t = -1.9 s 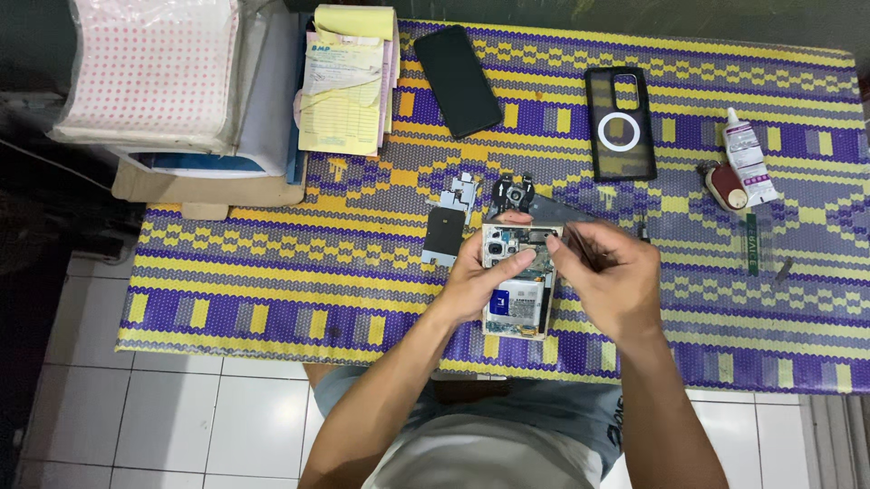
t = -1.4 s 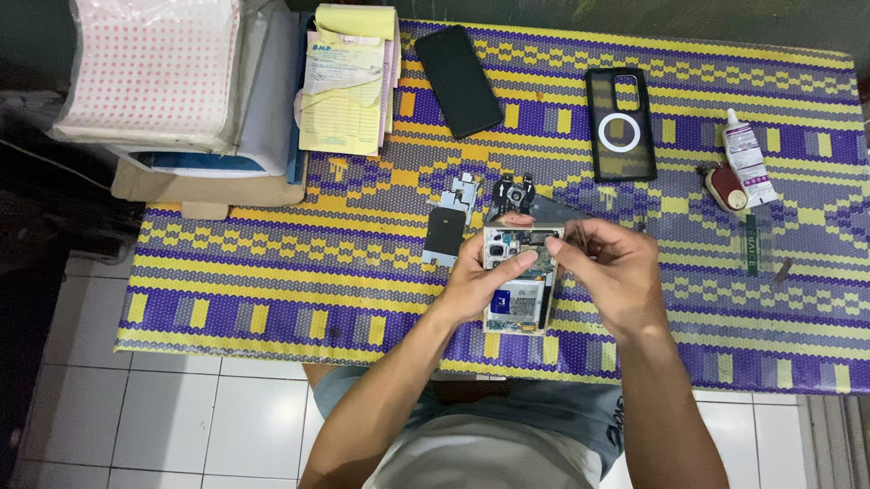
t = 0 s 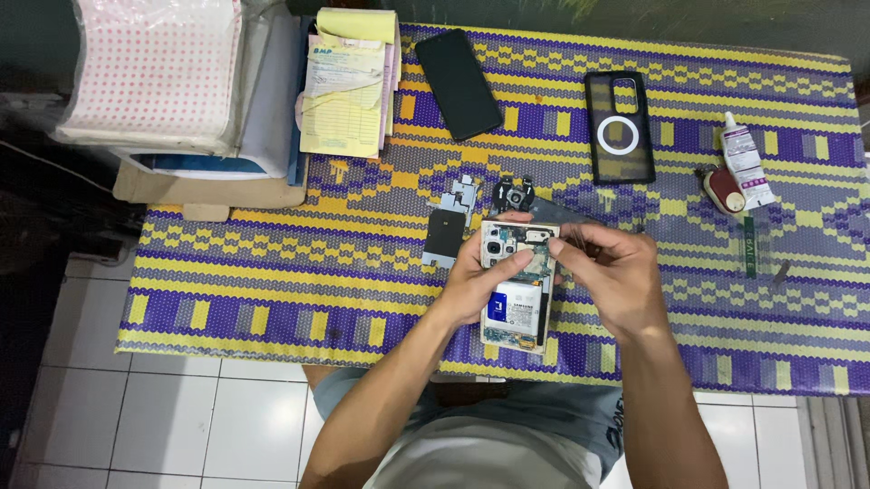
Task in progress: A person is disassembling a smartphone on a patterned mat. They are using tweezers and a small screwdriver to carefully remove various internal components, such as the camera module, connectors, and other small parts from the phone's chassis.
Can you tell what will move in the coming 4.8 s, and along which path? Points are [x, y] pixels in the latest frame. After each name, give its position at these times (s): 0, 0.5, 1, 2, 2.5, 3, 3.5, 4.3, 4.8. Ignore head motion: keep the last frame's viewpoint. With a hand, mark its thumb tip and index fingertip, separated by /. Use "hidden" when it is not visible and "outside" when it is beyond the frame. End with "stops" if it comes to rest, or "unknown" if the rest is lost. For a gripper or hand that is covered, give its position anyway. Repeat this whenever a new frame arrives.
opened smartphone chassis with exposed battery: [518, 285] [518, 285] [529, 295] [491, 284] [513, 300] [510, 300] [514, 306] [513, 306] [503, 302]
silver metal tweezers: [585, 243] [583, 248] [601, 241] outside [733, 258] stops
small black screwdriver: [659, 252] [659, 252] [659, 252] [659, 252] [654, 269] [700, 236] [623, 301] [622, 304] [664, 254]
left hand: [535, 261]/[531, 220] [538, 270]/[532, 228] [551, 276]/[548, 236] [504, 258]/[495, 204] [529, 283]/[537, 223] [530, 300]/[541, 227] [539, 310]/[550, 231] [539, 308]/[548, 231] [491, 249]/[528, 223]
right hand: [546, 253]/[550, 240] [551, 259]/[550, 242] [554, 249]/[557, 239] [783, 212]/[789, 183] [654, 247]/[663, 243] [680, 251]/[684, 247] [596, 306]/[594, 279] [593, 306]/[589, 278] [658, 257]/[664, 247]

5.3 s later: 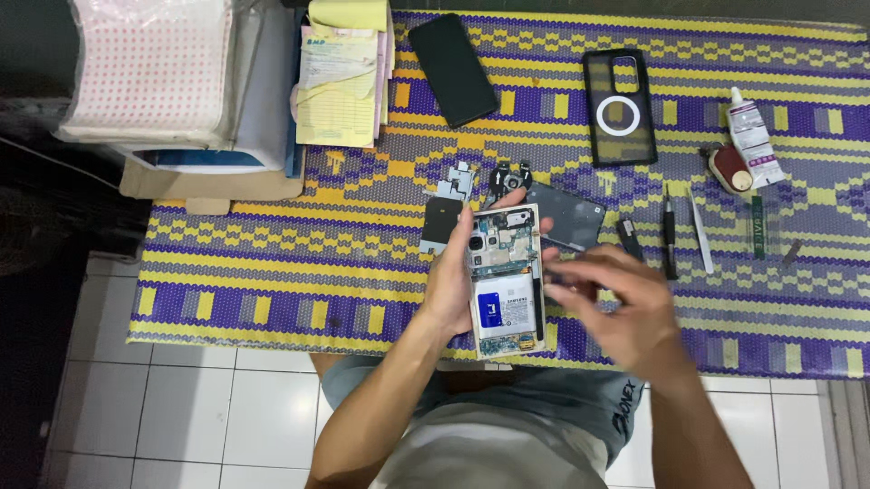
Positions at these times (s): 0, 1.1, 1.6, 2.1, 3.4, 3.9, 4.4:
left hand: [468, 215]/[525, 197] [477, 222]/[542, 211] [458, 217]/[539, 214] [475, 219]/[536, 209] [486, 209]/[542, 209] stops
right hand: [557, 295]/[557, 270] [543, 295]/[541, 274] [533, 295]/[533, 272] [550, 268]/[541, 265] [543, 275]/[537, 267] [552, 276]/[547, 276] [560, 275]/[544, 278]

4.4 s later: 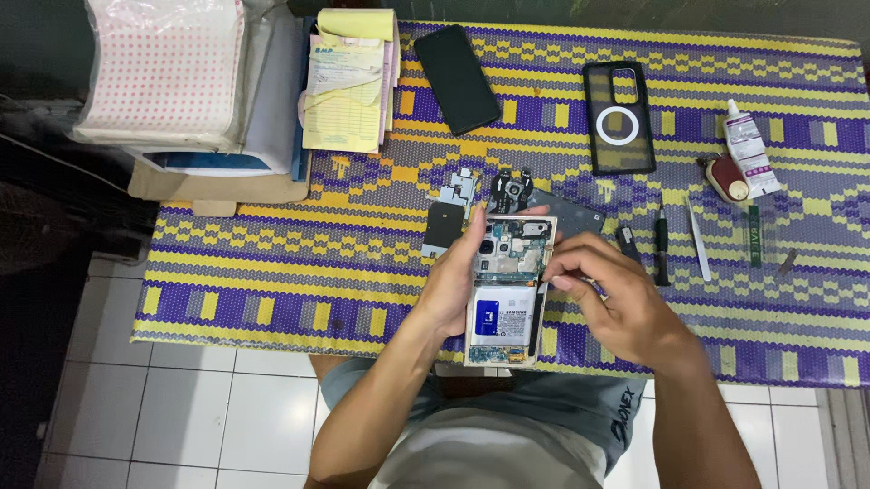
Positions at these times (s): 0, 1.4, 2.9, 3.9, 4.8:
opened smartphone chassis with exposed battery: [510, 289] [491, 285] [505, 285] [505, 277] [487, 280]
left hand: [484, 212]/[548, 218] [456, 216]/[518, 215] [445, 217]/[534, 211] [428, 213]/[532, 205] [492, 282]/[510, 221]
right hand: [562, 281]/[546, 284] [591, 247]/[593, 234] [536, 285]/[539, 283] [539, 321]/[566, 266] [522, 338]/[530, 317]

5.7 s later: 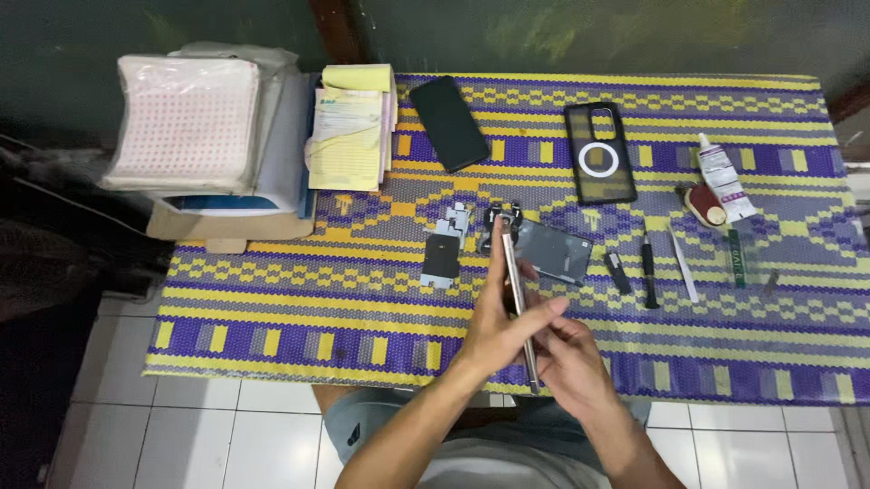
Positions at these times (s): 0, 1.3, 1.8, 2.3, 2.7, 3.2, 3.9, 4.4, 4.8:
opened smartphone chassis with exposed battery: [521, 306] [517, 303] [503, 287] [547, 310] [538, 294] [510, 269] [508, 257] [519, 258] [518, 258]
silver metal tweezers: [682, 265] hidden hidden [651, 257] [624, 242] [586, 300] [611, 307] [625, 303] [609, 311]
left hand: [560, 308]/[493, 224] [460, 264]/[549, 265] [456, 261]/[523, 243] [414, 277]/[525, 292] [537, 354]/[540, 281] [522, 327]/[509, 251] [519, 313]/[500, 250] [523, 320]/[511, 253] [526, 317]/[506, 246]
right hand: [538, 330]/[518, 315] [694, 257]/[696, 263] [548, 351]/[545, 338] [603, 271]/[586, 260] [599, 243]/[591, 217] [586, 309]/[584, 271] [582, 304]/[579, 289] [583, 301]/[582, 289] [571, 312]/[569, 301]

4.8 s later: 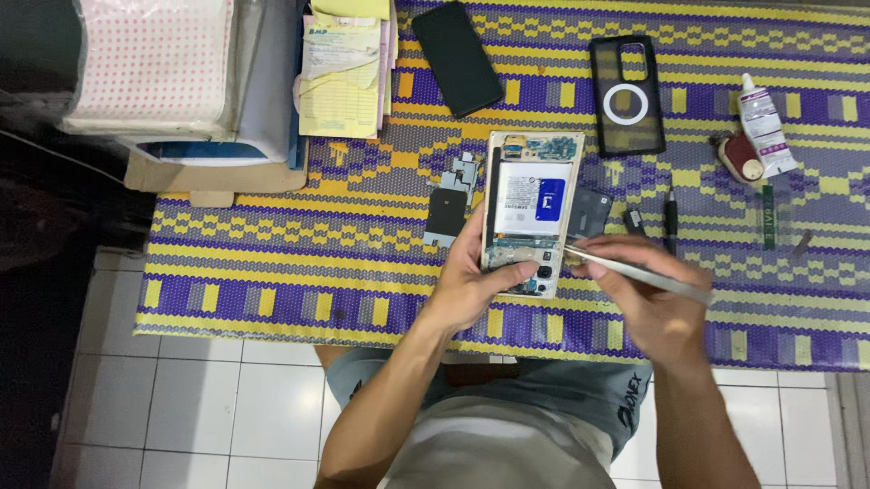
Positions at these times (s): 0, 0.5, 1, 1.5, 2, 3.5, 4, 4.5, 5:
opened smartphone chassis with exposed battery: [530, 212] [533, 218] [536, 221] [537, 224] [541, 225] stops
silver metal tweezers: [639, 274] [643, 287] [649, 282] [650, 282] [659, 293] [647, 303] [652, 285] stops
left hand: [537, 277]/[517, 199] [547, 278]/[511, 193] [551, 278]/[485, 185] [556, 283]/[489, 185] [555, 287]/[491, 188] [553, 285]/[491, 195] [559, 286]/[498, 191] stops
right hand: [589, 272]/[587, 261] [580, 271]/[590, 270] [584, 269]/[597, 266] [587, 276]/[599, 271] [595, 278]/[609, 276] [579, 277]/[590, 281] [591, 274]/[606, 274] stops

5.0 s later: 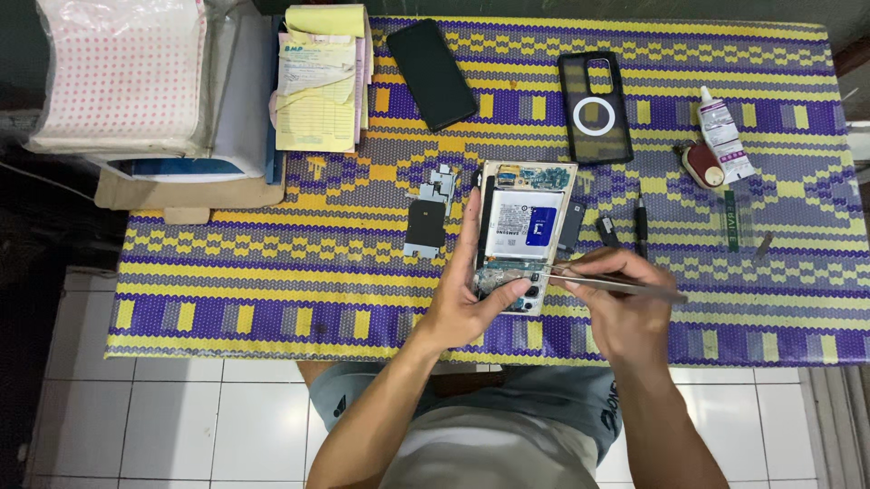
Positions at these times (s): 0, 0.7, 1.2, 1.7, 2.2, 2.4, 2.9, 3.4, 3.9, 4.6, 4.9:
opened smartphone chassis with exposed battery: [522, 235] [521, 238] [524, 239] [526, 237] [513, 234] [504, 238] [514, 238] [522, 234] [521, 236] [526, 241] [527, 241]
silver metal tweezers: [616, 288] [613, 283] [606, 279] [609, 277] [652, 258] [700, 213] [658, 232] stops
left hand: [535, 293]/[478, 202] [533, 294]/[477, 197] [519, 282]/[478, 198] [477, 257]/[480, 198] [462, 249]/[470, 196] [454, 247]/[466, 197] [440, 244]/[482, 206] [464, 250]/[489, 203] [478, 253]/[502, 221] [488, 259]/[518, 232] [488, 257]/[519, 233]
right hand: [566, 281]/[579, 277] [565, 282]/[577, 276] [563, 285]/[572, 274] [567, 283]/[574, 269] [614, 255]/[626, 240] [696, 253]/[696, 239] [684, 276]/[687, 250] [532, 280]/[530, 263] [528, 274]/[524, 263] [526, 276]/[522, 271] [530, 274]/[528, 272]

